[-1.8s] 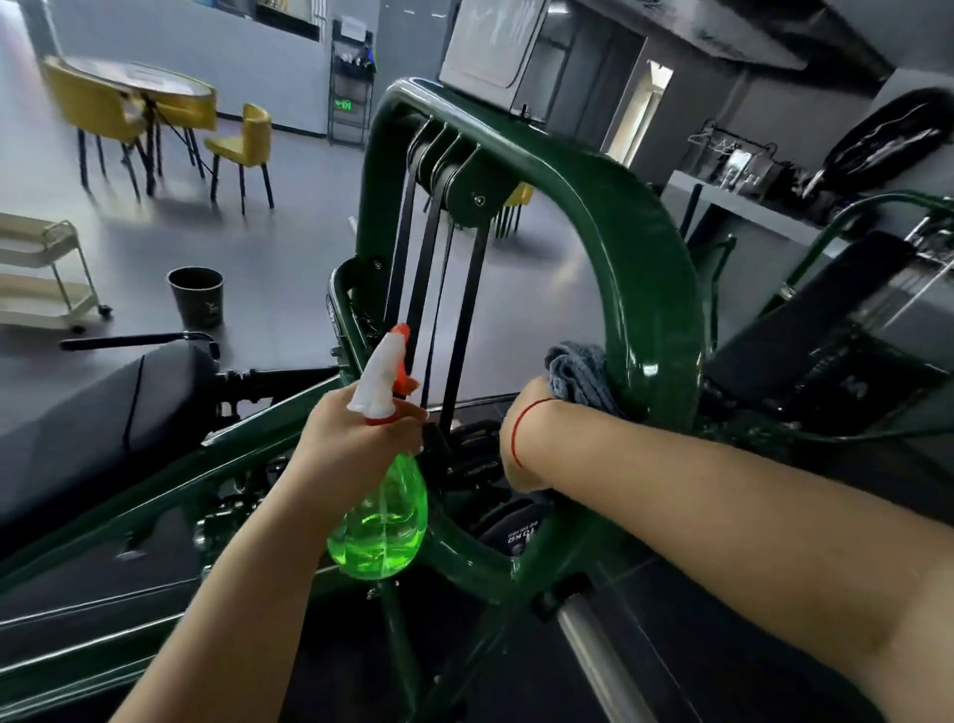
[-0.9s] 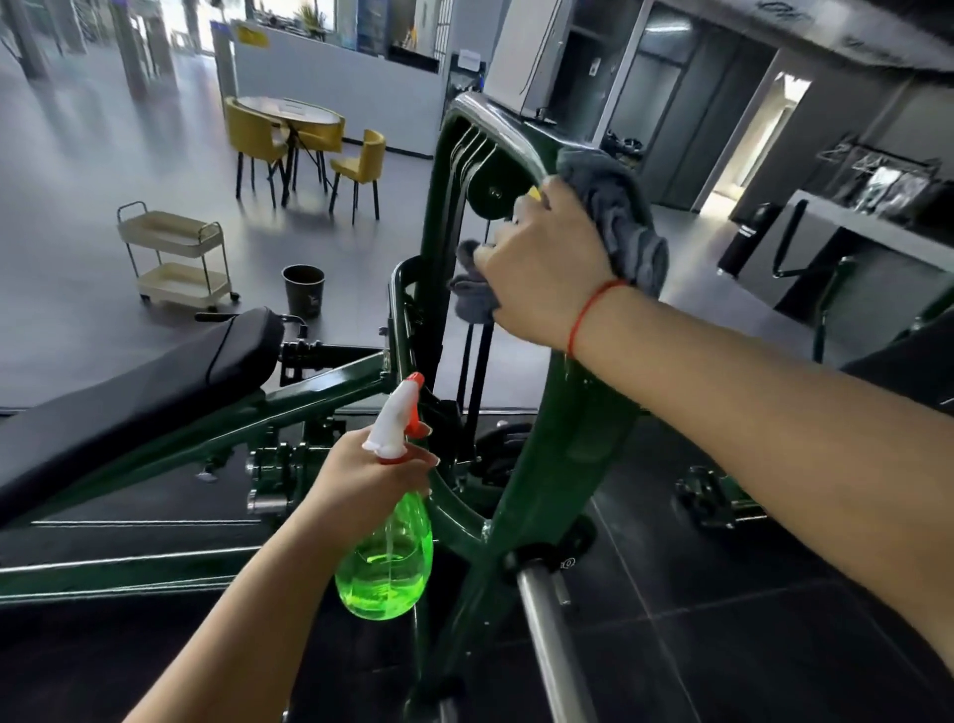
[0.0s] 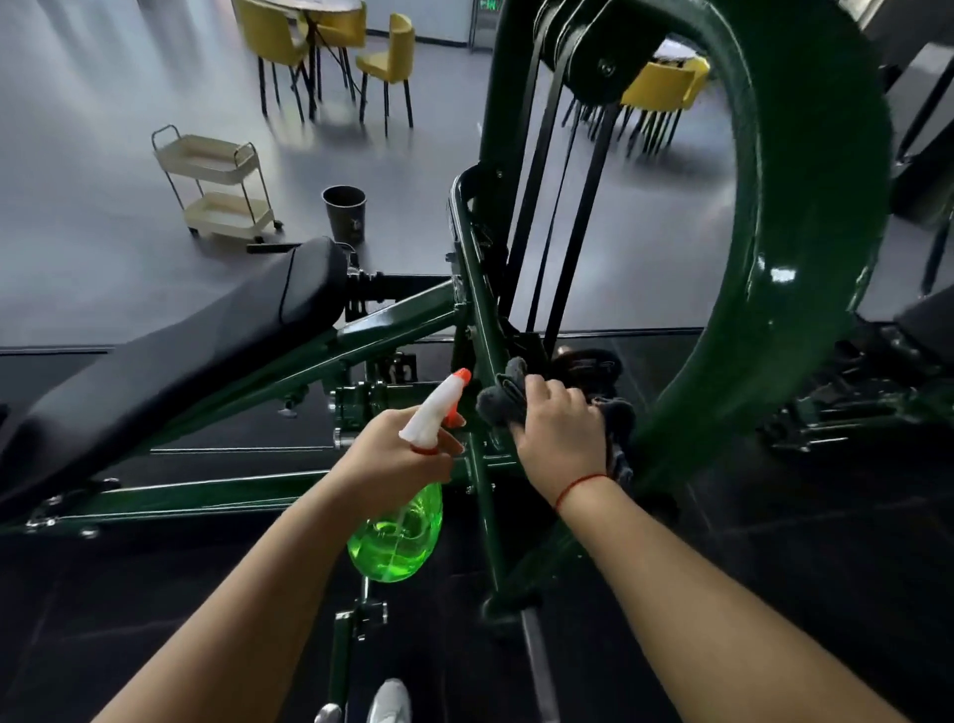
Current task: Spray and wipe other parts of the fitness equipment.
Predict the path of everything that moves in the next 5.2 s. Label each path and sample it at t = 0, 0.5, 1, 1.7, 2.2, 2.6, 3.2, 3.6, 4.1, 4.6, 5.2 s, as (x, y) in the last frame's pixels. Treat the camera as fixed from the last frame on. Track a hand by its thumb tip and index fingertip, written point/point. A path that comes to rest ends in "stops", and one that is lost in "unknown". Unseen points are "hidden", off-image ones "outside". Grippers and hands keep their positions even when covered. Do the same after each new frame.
green spray bottle: (401, 504) (392, 453) (385, 457) (425, 464) (424, 489) (409, 470) (370, 468) (381, 471) (365, 488) (412, 479) (401, 478)
blue-grey cleaning cloth: (559, 410) (539, 402) (484, 299) (538, 393) (543, 403) (533, 411) (497, 331) (511, 403) (507, 349) (543, 438) (559, 448)
left hand: (446, 472)/(460, 438) (432, 431)/(448, 406) (417, 430)/(429, 399) (455, 437)/(467, 414) (461, 460)/(472, 440) (442, 437)/(445, 426) (395, 432)/(406, 409) (405, 433)/(414, 407) (397, 451)/(406, 418) (442, 446)/(447, 422) (430, 444)/(438, 425)
right hand: (521, 419)/(530, 392) (497, 411)/(517, 373) (463, 307)/(482, 284) (524, 363)/(542, 381) (531, 381)/(563, 398) (503, 421)/(500, 388) (450, 359)/(452, 355) (464, 460)/(469, 460) (461, 367)/(455, 361) (510, 482)/(508, 478) (518, 484)/(517, 484)

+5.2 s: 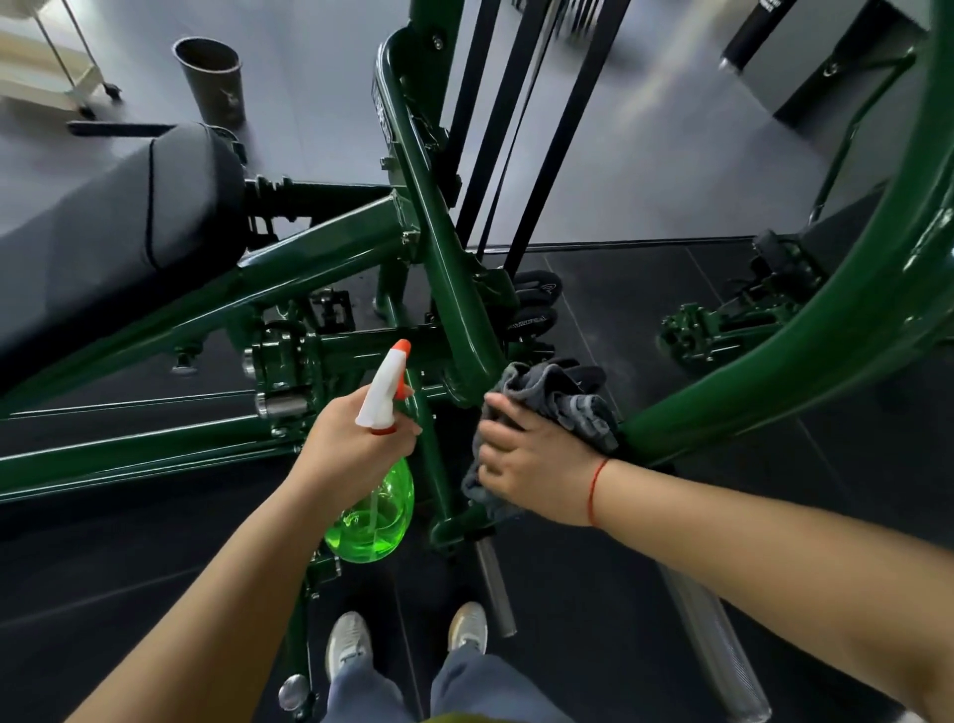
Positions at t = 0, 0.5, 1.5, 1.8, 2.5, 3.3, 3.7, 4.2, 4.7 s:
green spray bottle: (373, 484) (310, 520) (298, 468) (277, 430) (288, 441) (284, 446) (280, 449) (281, 445) (288, 455)
blue-grey cleaning cloth: (549, 417) (461, 327) (354, 321) (355, 331) (325, 317) (411, 318) (344, 375) (350, 394) (356, 412)
left hand: (405, 436)/(413, 410) (350, 460)/(359, 421) (318, 417)/(311, 409) (291, 381)/(287, 342) (309, 388)/(276, 334) (300, 396)/(279, 338) (298, 395)/(278, 337) (302, 395)/(280, 336) (313, 398)/(285, 338)
right hand: (505, 462)/(502, 459) (422, 332)/(407, 296) (345, 321)/(364, 287) (352, 354)/(353, 306) (317, 310)/(337, 303) (403, 323)/(443, 310) (332, 381)/(356, 351) unknown

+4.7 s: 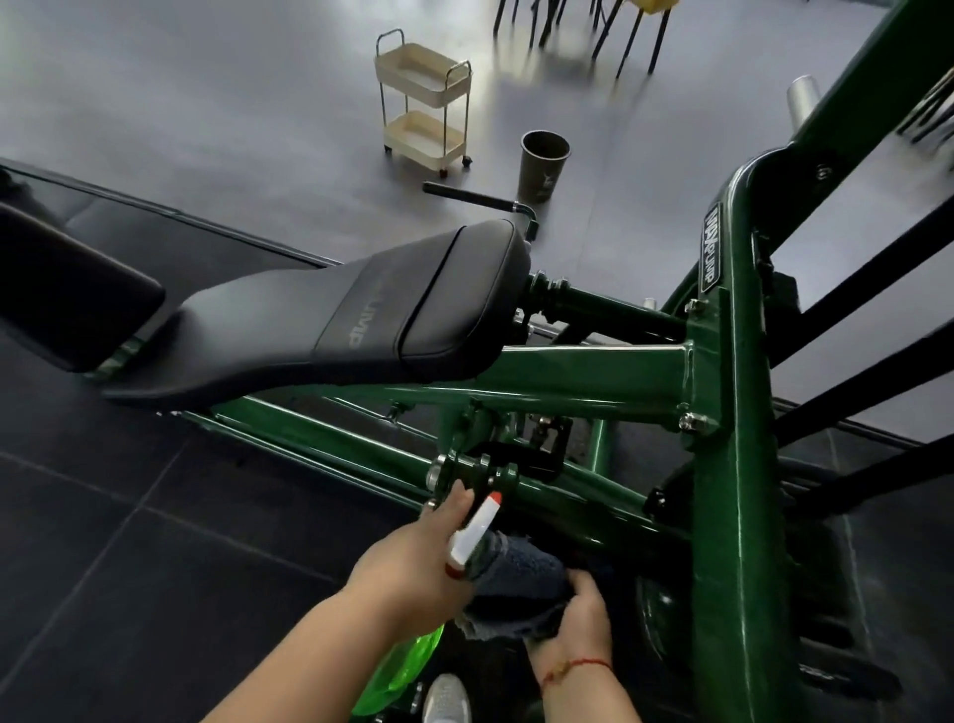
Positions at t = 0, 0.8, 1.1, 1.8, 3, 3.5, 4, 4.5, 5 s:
green spray bottle: (411, 638) outside outside (440, 654) (421, 676) (422, 674) (421, 679) (404, 700) (394, 702)
blue-grey cleaning cloth: (514, 586) outside outside (541, 571) (540, 561) (539, 560) (504, 579) (525, 567) (523, 587)
left hand: (474, 574)/(481, 474) outside outside (475, 615)/(474, 595) (450, 637)/(462, 603) (454, 635)/(458, 619) (455, 638)/(461, 617) (436, 658)/(445, 633) (428, 658)/(436, 629)
right hand: (550, 568)/(529, 564) (515, 717)/(536, 713) (506, 701)/(520, 681) (518, 563)/(562, 562) (558, 535)/(574, 522) (558, 512)/(544, 495) (514, 543)/(506, 541) (543, 605)/(532, 567) (484, 587)/(472, 558)

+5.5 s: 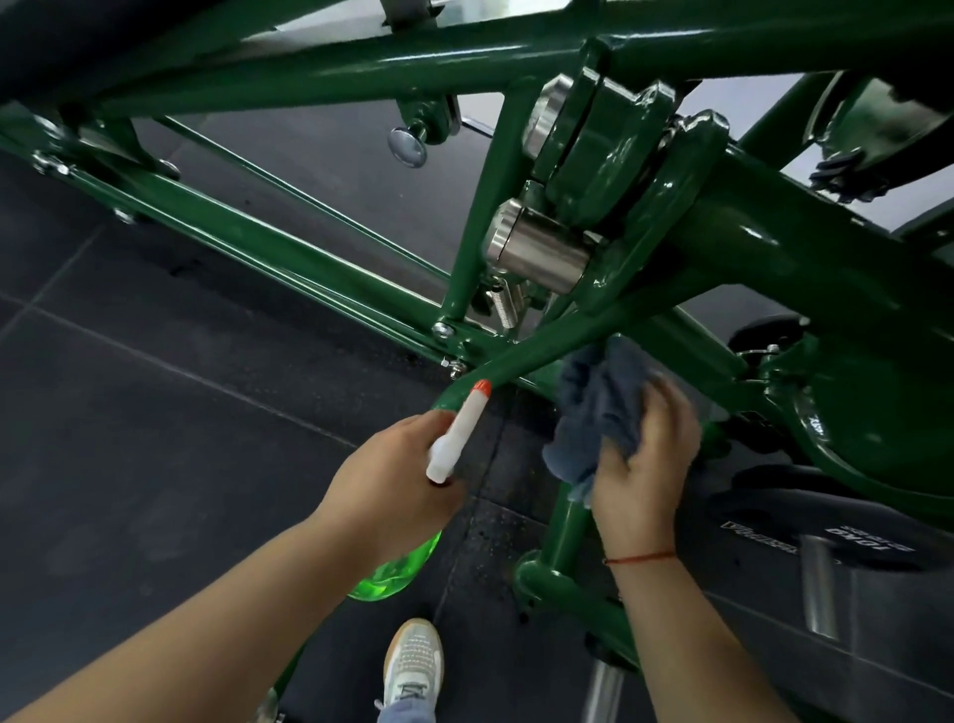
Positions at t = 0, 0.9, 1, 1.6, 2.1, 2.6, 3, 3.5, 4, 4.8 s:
green spray bottle: (410, 534) (412, 510) (408, 511) (356, 543) (303, 522) (317, 523) (339, 507) (338, 486) (320, 527) outside
blue-grey cleaning cloth: (599, 410) (512, 393) (532, 395) (536, 322) (504, 342) (447, 442) (441, 488) (454, 415) (423, 486) (294, 639)
left hand: (449, 478)/(464, 444) (453, 463)/(468, 426) (446, 462)/(460, 432) (402, 483)/(407, 451) (336, 466)/(352, 412) (347, 471)/(362, 434) (370, 463)/(386, 429) (363, 452)/(379, 422) (351, 490)/(372, 452) outside
right hand: (611, 424)/(635, 374) (535, 381)/(533, 368) (559, 387)/(579, 373) (488, 308)/(492, 303) (462, 358)/(466, 354) (394, 447)/(390, 430) (451, 464)/(445, 443) (476, 376)/(453, 387) (431, 455)/(451, 453) (319, 584)/(369, 552)

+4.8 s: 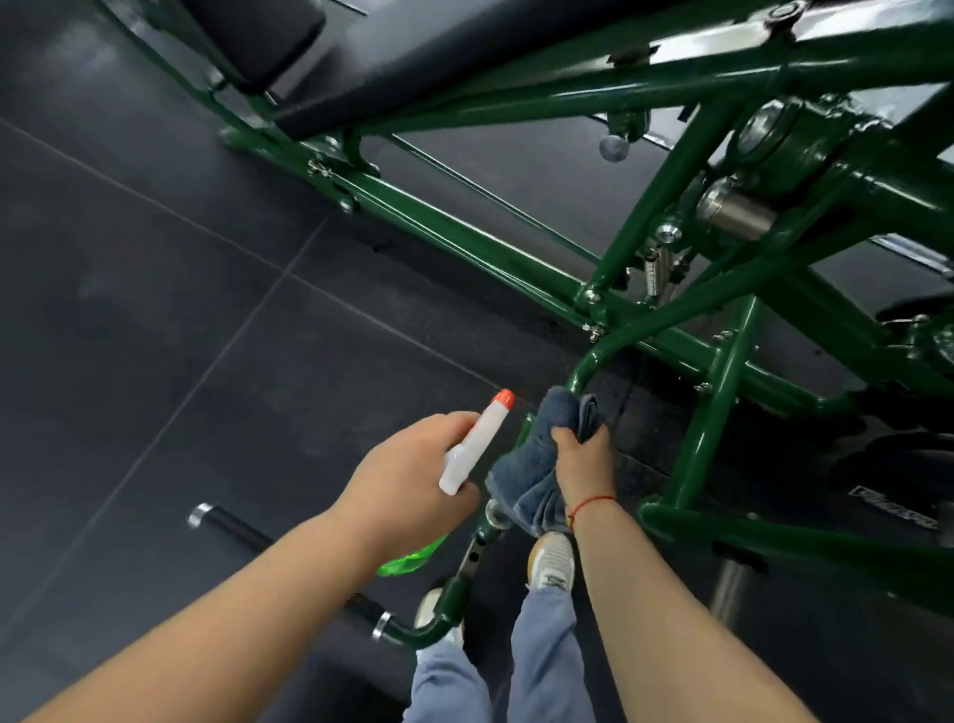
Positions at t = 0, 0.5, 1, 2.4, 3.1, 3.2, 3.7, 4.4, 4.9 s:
green spray bottle: (426, 519) outside outside (126, 683) (190, 612) (187, 623) (238, 665) (177, 671) (129, 611)
blue-grey cleaning cloth: (537, 465) (476, 523) (392, 678) (289, 618) (291, 548) (287, 548) (363, 665) (348, 645) (309, 596)
left hand: (463, 480)/(490, 426) outside/(346, 623) outside (164, 655)/(192, 634) (205, 602)/(228, 574) (201, 613)/(225, 583) (268, 656)/(306, 623) (195, 664)/(223, 591) (131, 601)/(140, 518)
right hand: (558, 430)/(579, 422) (487, 480)/(536, 442) (409, 610)/(405, 551) (292, 600)/(308, 568) (285, 515)/(292, 531) (286, 520)/(291, 534) (370, 649)/(368, 631) (318, 632)/(356, 611) (282, 577)/(295, 578)

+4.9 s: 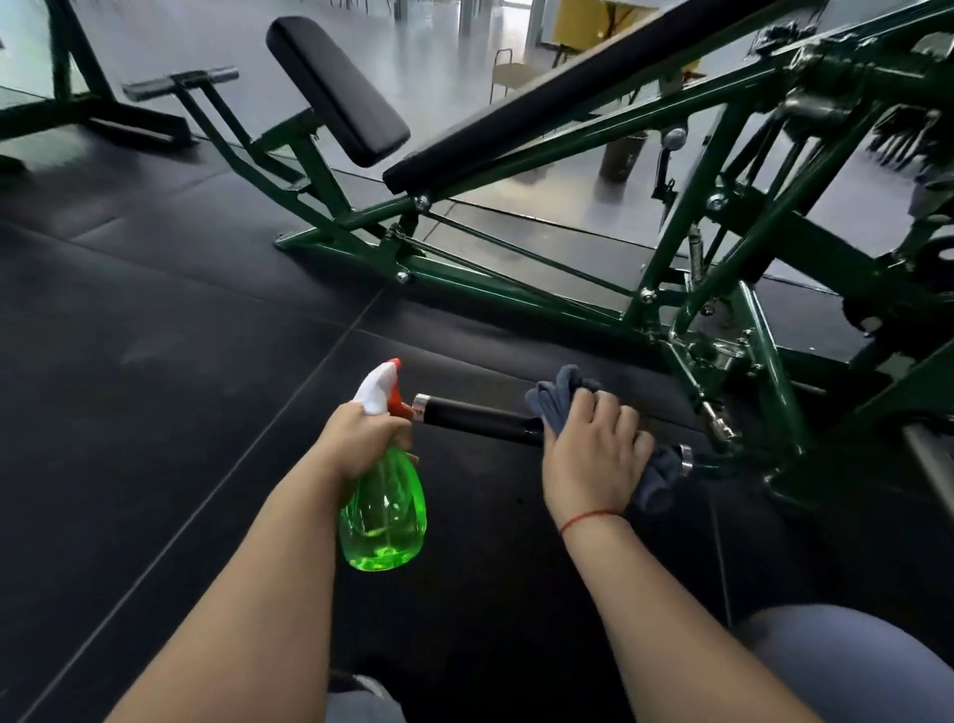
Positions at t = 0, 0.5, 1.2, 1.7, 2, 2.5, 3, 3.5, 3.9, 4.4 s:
green spray bottle: (382, 484) (352, 452) (399, 480) (402, 485) (398, 482) (357, 475) (398, 469) (430, 472) (414, 463) (377, 454)
blue-grey cleaning cloth: (596, 432) (476, 417) (572, 557) (585, 472) (499, 456) (403, 465) (524, 508) (655, 444) (573, 429) (458, 387)
left hand: (406, 443)/(400, 358) (383, 407)/(382, 336) (433, 432)/(448, 355) (437, 442)/(447, 407) (432, 433)/(443, 362) (394, 421)/(399, 378) (420, 414)/(430, 331) (429, 415)/(433, 397) (433, 417)/(428, 348) (386, 403)/(382, 380)
right hand: (548, 433)/(577, 413) (446, 452)/(440, 399) (593, 516)/(596, 510) (617, 466)/(596, 445) (511, 432)/(501, 437) (428, 431)/(415, 458) (529, 455)/(514, 468) (612, 402)/(627, 413) (536, 396)/(539, 409) (411, 390)/(428, 365)

